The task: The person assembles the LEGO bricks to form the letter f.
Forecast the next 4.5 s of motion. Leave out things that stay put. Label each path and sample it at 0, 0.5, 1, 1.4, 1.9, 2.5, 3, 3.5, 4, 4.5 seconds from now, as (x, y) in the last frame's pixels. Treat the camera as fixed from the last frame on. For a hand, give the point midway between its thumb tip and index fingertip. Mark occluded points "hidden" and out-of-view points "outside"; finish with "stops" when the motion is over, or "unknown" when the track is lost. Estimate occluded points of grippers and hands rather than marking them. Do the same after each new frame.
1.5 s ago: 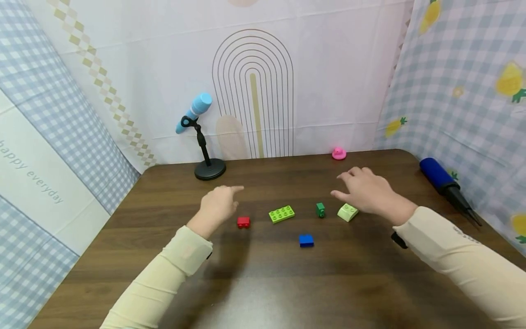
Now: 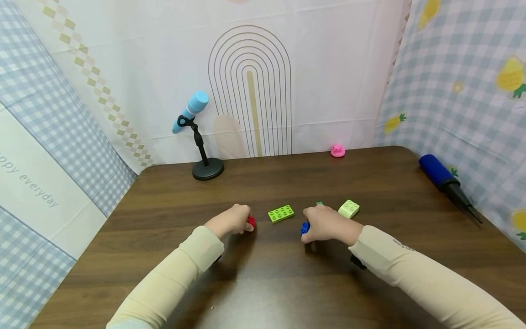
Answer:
small red brick: (251, 222) (267, 228) (279, 228) (277, 224) (279, 229) (283, 236) stops
small blue brick: (305, 228) (293, 223) (285, 221) (282, 221) stops
flat lime green plate brick: (280, 214) (280, 214) (280, 214) (280, 214) (280, 214) (280, 214) (280, 214) (280, 214) (284, 212) (290, 219)
left hand: (253, 227) (268, 233) (281, 232) stops
right hand: (306, 231) (297, 227) (287, 224) (284, 223) (284, 227) (285, 228) (285, 228) (285, 232) (289, 214) (300, 224)

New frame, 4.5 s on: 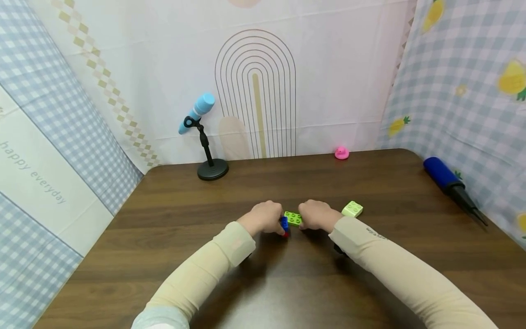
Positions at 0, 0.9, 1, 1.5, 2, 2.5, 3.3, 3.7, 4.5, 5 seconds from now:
right hand: (304, 224) (308, 218) (306, 218) (299, 221) (296, 222) (297, 223) (298, 224) (298, 225) (324, 204) (323, 209)

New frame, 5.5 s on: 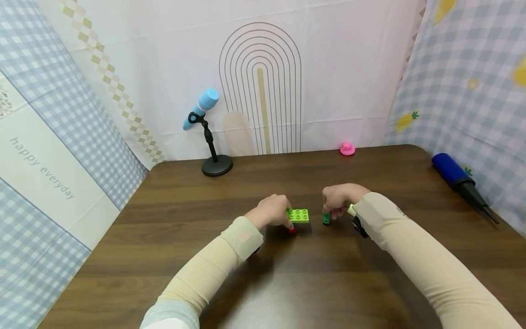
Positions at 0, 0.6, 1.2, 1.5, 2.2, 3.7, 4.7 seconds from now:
small dark green brick: (326, 218) (325, 215) (309, 199) (302, 202) (292, 211) stops
right hand: (329, 213) (325, 214) (310, 203) (302, 206) (293, 213) (296, 217) (359, 203)

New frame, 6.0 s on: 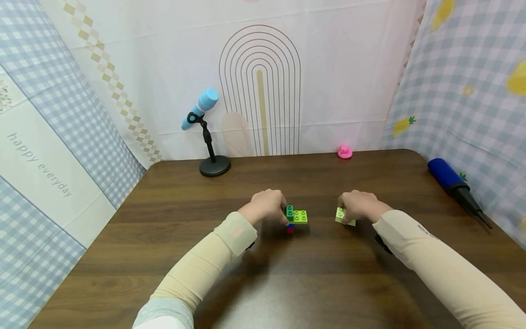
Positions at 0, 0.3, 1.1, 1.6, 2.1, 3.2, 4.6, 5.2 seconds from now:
pale green curved brick: (344, 217) (336, 208) (311, 202) (301, 204) (294, 204) stops
right hand: (342, 214) (335, 207) (311, 205) (301, 207) (295, 207) (294, 211) (297, 213) (301, 215)

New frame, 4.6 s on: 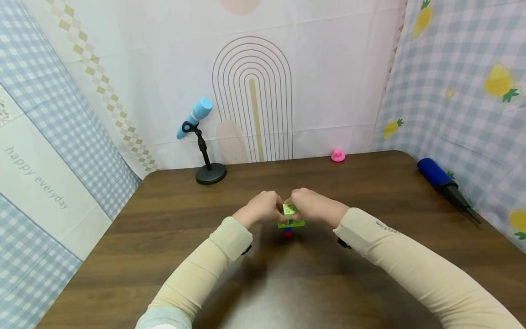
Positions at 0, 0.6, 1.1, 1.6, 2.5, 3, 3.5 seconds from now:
small red brick: (288, 235) (287, 234) (288, 235) (289, 235) (291, 225) stops
small blue brick: (288, 230) (287, 230) (288, 230) (289, 228) (290, 217) stops
flat lime green plate brick: (292, 224) (290, 223) (292, 223) (292, 221) (291, 210) stops
small dark green brick: hidden hidden (287, 220) (289, 217) (289, 204) stops
pale green curved brick: (289, 209) (293, 210) (295, 211) (294, 207) (293, 197) (293, 199) (294, 203)
right hand: (293, 216) (298, 218) (300, 222) (302, 218) (302, 211) stops

